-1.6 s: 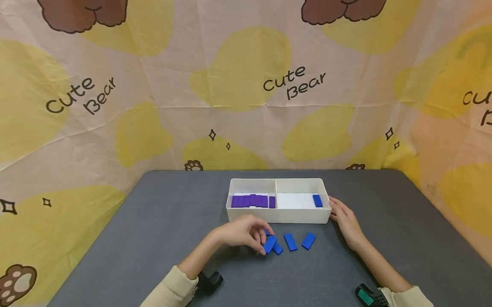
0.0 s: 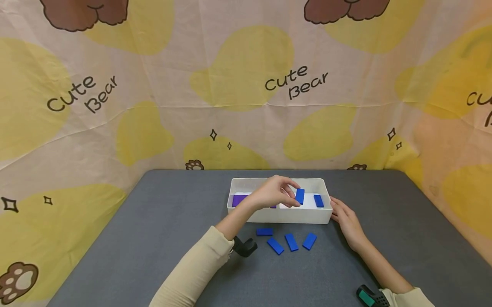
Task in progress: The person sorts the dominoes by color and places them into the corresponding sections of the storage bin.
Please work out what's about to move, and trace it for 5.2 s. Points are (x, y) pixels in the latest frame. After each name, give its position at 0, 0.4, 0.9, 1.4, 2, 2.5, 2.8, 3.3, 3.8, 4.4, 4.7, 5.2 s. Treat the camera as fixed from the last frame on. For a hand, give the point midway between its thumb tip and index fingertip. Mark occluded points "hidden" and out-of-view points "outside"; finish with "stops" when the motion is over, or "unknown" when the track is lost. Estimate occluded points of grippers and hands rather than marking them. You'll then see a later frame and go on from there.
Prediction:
blue domino: (300, 196) (309, 191) (312, 189) (312, 193) (312, 198) stops
left hand: (298, 198) (306, 192) (311, 191) (310, 195) (311, 199) (310, 202) (310, 203) (310, 203) (311, 202) (312, 195) (308, 192) (302, 194)

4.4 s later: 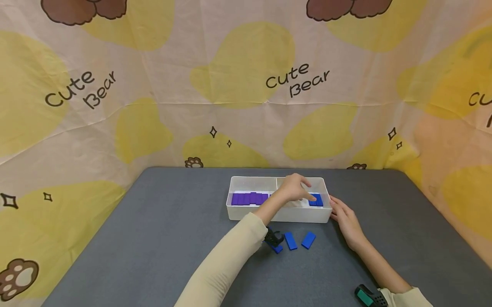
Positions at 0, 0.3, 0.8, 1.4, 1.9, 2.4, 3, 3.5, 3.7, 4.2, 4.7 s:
left hand: (311, 193) (308, 191) (302, 193) (286, 219) (271, 230) (269, 235) (263, 236) (263, 241) (262, 242) (262, 239) (264, 232)

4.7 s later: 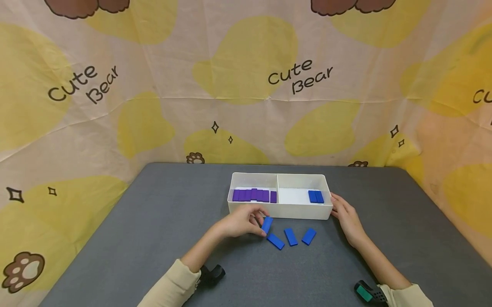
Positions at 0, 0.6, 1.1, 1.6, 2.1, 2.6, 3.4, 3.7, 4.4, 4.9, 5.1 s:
blue domino: (267, 225) (272, 219) (278, 210) (291, 196) (303, 186) (308, 187) (306, 191) (306, 194) stops
left hand: (264, 228) (269, 222) (275, 213) (288, 198) (301, 188) (306, 188) (304, 193) (304, 195) stops

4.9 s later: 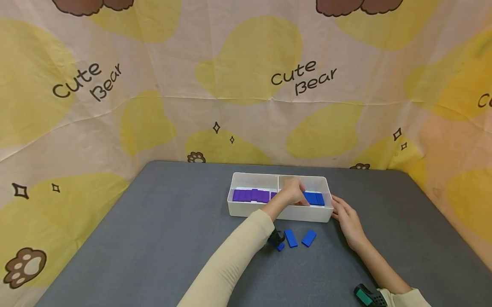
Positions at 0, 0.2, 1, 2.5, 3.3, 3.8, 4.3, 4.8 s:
left hand: (305, 199) (305, 198) (309, 192) (285, 231) (276, 242) (274, 248) stops

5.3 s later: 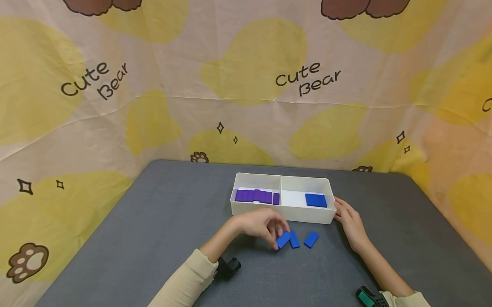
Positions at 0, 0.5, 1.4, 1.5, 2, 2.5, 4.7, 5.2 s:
blue domino: (283, 240) (290, 229) (299, 197) (301, 195) (306, 191) (307, 192) hidden (305, 198)
left hand: (280, 242) (288, 231) (298, 199) (299, 197) (305, 192) (305, 193) unknown

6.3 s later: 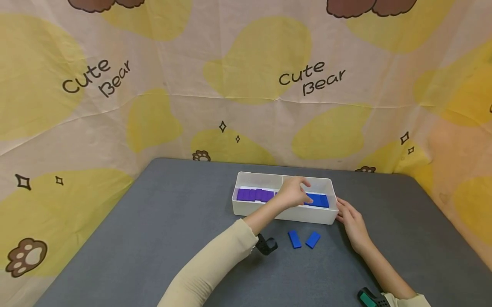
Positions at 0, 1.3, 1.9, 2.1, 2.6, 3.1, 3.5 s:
blue domino: (294, 240) (294, 240) (295, 239) (295, 239) (297, 241) (301, 238) (303, 231)
left hand: (309, 195) (297, 229) (292, 243) (292, 243) (294, 245) (298, 241) (301, 235)

